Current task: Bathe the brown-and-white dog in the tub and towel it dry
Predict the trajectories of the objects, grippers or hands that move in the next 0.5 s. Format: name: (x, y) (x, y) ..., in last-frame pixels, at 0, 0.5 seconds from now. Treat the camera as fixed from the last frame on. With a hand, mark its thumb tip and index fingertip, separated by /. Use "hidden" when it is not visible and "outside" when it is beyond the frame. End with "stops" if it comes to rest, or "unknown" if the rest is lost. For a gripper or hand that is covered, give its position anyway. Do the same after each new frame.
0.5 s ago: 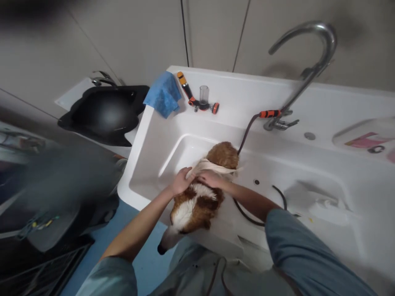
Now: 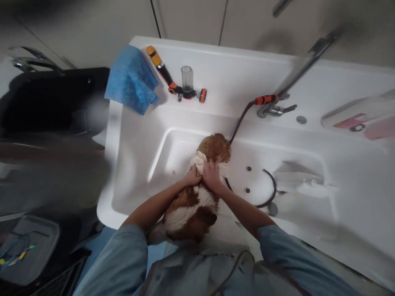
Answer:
left hand: (202, 175)/(193, 165) (196, 181)/(200, 178)
right hand: (208, 170)/(205, 164) (216, 172)/(215, 174)

